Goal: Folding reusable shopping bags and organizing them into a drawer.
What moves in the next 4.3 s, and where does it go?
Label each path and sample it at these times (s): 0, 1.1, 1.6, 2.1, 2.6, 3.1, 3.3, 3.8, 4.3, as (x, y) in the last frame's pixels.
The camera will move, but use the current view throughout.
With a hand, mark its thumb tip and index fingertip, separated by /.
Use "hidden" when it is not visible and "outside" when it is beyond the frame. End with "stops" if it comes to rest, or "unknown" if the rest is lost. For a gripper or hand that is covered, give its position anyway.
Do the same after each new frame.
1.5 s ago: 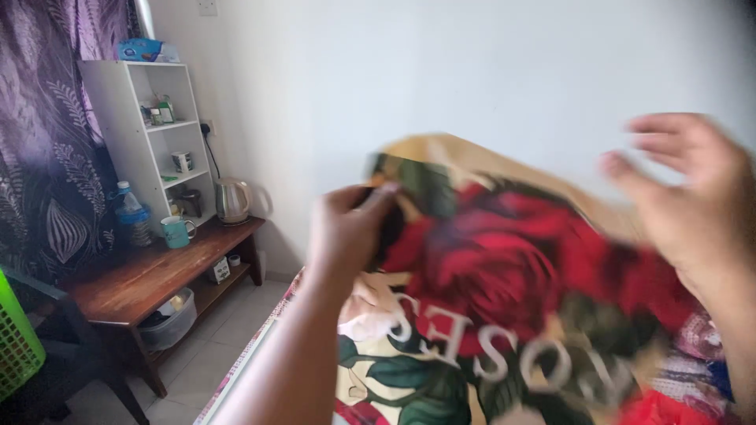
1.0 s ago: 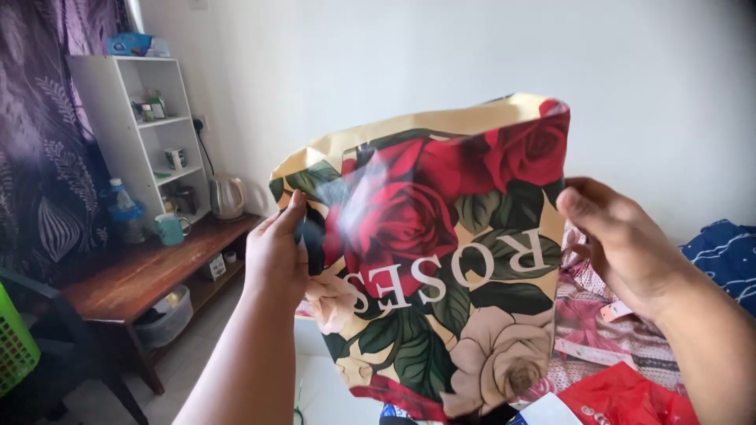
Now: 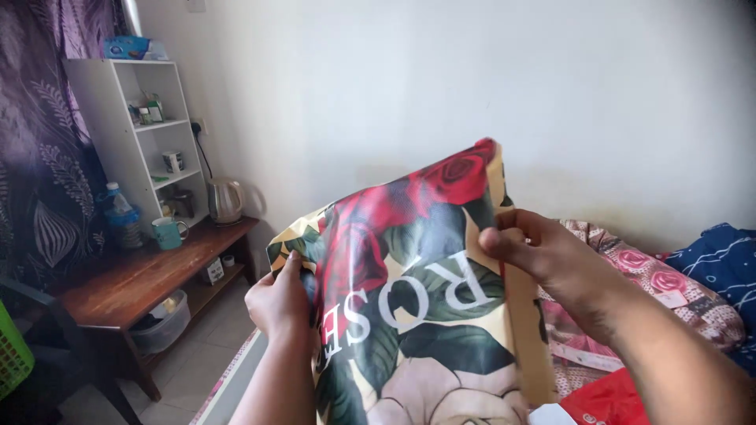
rose-print tote bag with black handles: (416, 305) (436, 291) (484, 332) (496, 362) (474, 333) (420, 312) (438, 323) (448, 321) (451, 309)
left hand: (294, 254)/(292, 269) (282, 205)/(292, 206) (431, 182)/(400, 207) (442, 264)/(439, 266) (492, 275)/(441, 260) (399, 245)/(401, 234) (385, 243)/(394, 225) (338, 238)/(346, 224) (344, 227)/(340, 243)
right hand: (490, 230)/(487, 240) (581, 170)/(545, 175) (508, 218)/(505, 230) (499, 290)/(498, 278) (515, 252)/(510, 245) (542, 235)/(524, 229) (563, 267)/(554, 270) (597, 265)/(584, 272) (598, 246)/(573, 268)

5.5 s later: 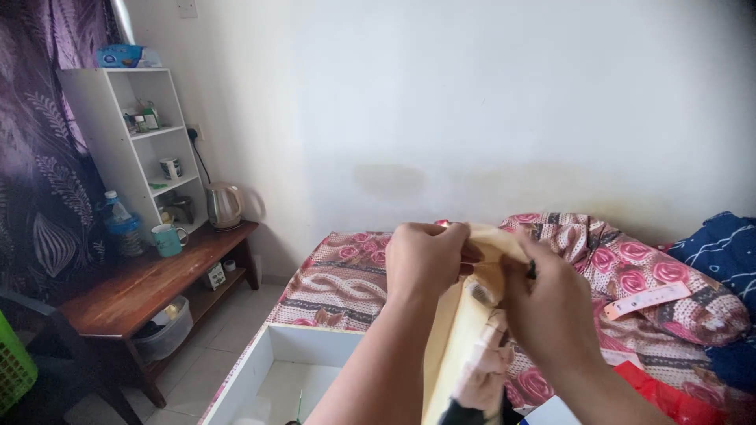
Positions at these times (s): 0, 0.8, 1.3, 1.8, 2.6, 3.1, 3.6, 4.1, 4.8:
rose-print tote bag with black handles: (472, 342) (446, 301) (475, 290) (479, 333) (476, 379) (458, 372) (473, 361) (442, 352) (439, 354)
left hand: (457, 221)/(464, 242) (507, 227)/(452, 196) (428, 210)/(402, 184) (350, 231)/(342, 245) (355, 209)/(361, 227) (456, 240)/(439, 257) (451, 224)/(462, 186) (424, 191)/(422, 192) (403, 220)/(398, 247)
right hand: (501, 260)/(521, 226) (494, 241)/(512, 260) (551, 216)/(547, 208) (581, 241)/(597, 192) (620, 253)/(596, 261) (507, 294)/(519, 230) (497, 264)/(509, 210) (456, 251)/(465, 229) (470, 242)/(464, 237)

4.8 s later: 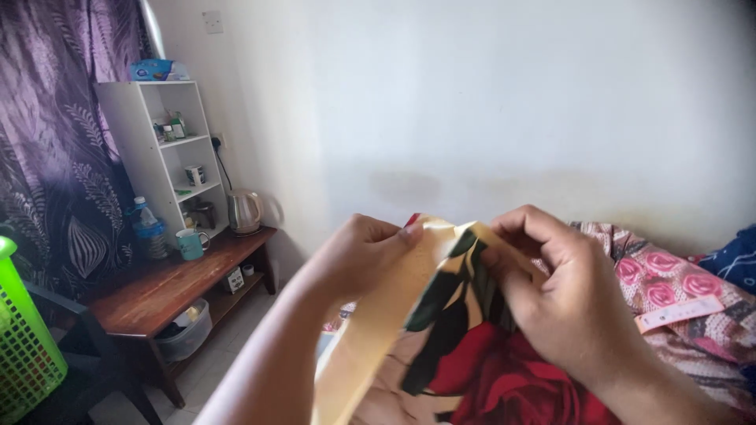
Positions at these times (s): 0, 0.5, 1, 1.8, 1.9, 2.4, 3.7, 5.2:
rose-print tote bag with black handles: (455, 360) (452, 357) (457, 363) (458, 361) (456, 361) (480, 355) (406, 350) (514, 384)
left hand: (419, 226)/(413, 252) (407, 206)/(414, 227) (424, 202)/(422, 234) (411, 212)/(421, 227) (420, 216)/(431, 230) (429, 234)/(429, 240) (333, 266)/(314, 229) (503, 282)/(491, 286)
right hand: (487, 249)/(481, 243) (479, 245)/(472, 246) (456, 256)/(455, 210) (466, 274)/(457, 244) (467, 263)/(460, 249) (471, 245)/(490, 209) (515, 274)/(509, 257) (510, 304)/(527, 305)

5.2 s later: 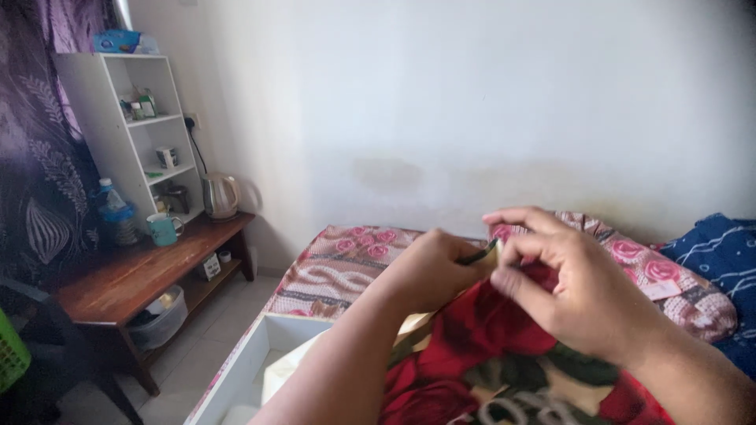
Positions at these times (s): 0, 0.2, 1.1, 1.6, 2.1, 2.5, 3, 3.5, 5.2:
rose-print tote bag with black handles: (496, 366) (513, 377) (546, 345) (531, 332) (520, 308) (490, 281) (481, 278) (420, 300) (457, 293)
left hand: (488, 267)/(476, 272) (507, 257)/(499, 270) (388, 317)/(392, 272) (371, 266)/(369, 251) (380, 293)/(392, 302) (359, 300)/(368, 270) (339, 291)/(353, 297) (375, 276)/(411, 284) (440, 256)/(447, 251)
right hand: (495, 289)/(511, 290) (506, 268)/(514, 258) (681, 180)/(631, 210) (703, 227)/(646, 242) (658, 264)/(638, 272) (612, 285)/(595, 283) (614, 340)/(600, 328) (519, 355)/(505, 338) (504, 202)/(442, 218)

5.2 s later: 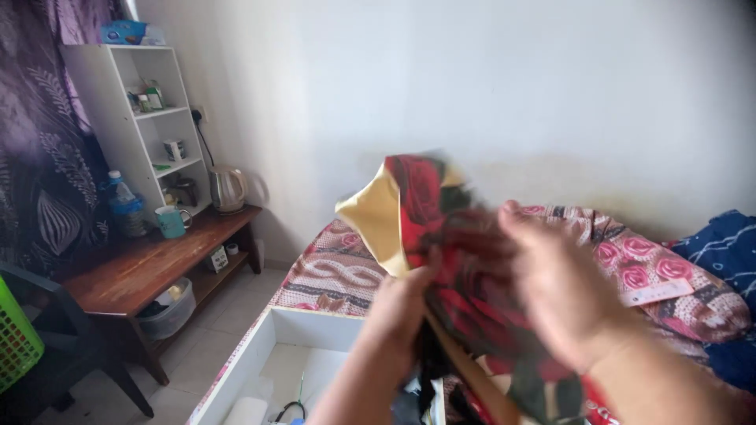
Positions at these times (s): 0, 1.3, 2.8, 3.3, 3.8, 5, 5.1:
rose-print tote bag with black handles: (461, 289) (498, 377) (442, 359) (466, 326) (416, 335) (380, 420) outside
left hand: (444, 252)/(451, 247) (432, 382)/(432, 361) (422, 380)/(434, 391) (428, 327)/(443, 331) (354, 296)/(385, 293) (347, 403)/(338, 364) (325, 394)/(325, 383)
right hand: (510, 197)/(446, 214) (515, 327)/(486, 314) outside (499, 324)/(470, 284) (443, 356)/(434, 345) (419, 399)/(413, 389) (401, 407)/(393, 393)

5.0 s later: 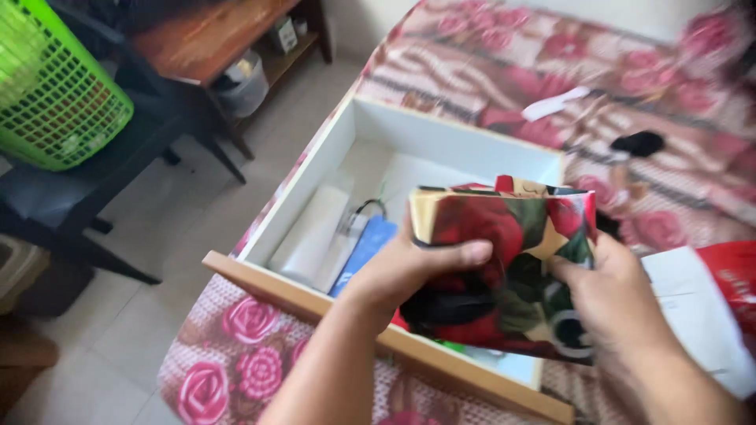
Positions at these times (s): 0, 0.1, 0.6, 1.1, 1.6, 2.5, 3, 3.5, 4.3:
rose-print tote bag with black handles: (502, 269) (471, 268) (392, 263) (398, 266) (390, 268) (390, 267) (388, 261) (391, 278) hidden
left hand: (480, 248)/(458, 197) (436, 228)/(429, 215) (369, 227)/(365, 223) (398, 276)/(408, 236) (338, 293)/(357, 230) (362, 302)/(392, 235) (366, 297)/(399, 230) (372, 268)/(392, 226) (340, 224)/(337, 177)
right hand: (548, 254)/(540, 242) (522, 259)/(512, 241) (404, 237)/(448, 196) (374, 296)/(396, 238) (371, 309)/(396, 240) (371, 302)/(391, 243) (374, 290)/(394, 239) (391, 279)/(406, 229) unknown

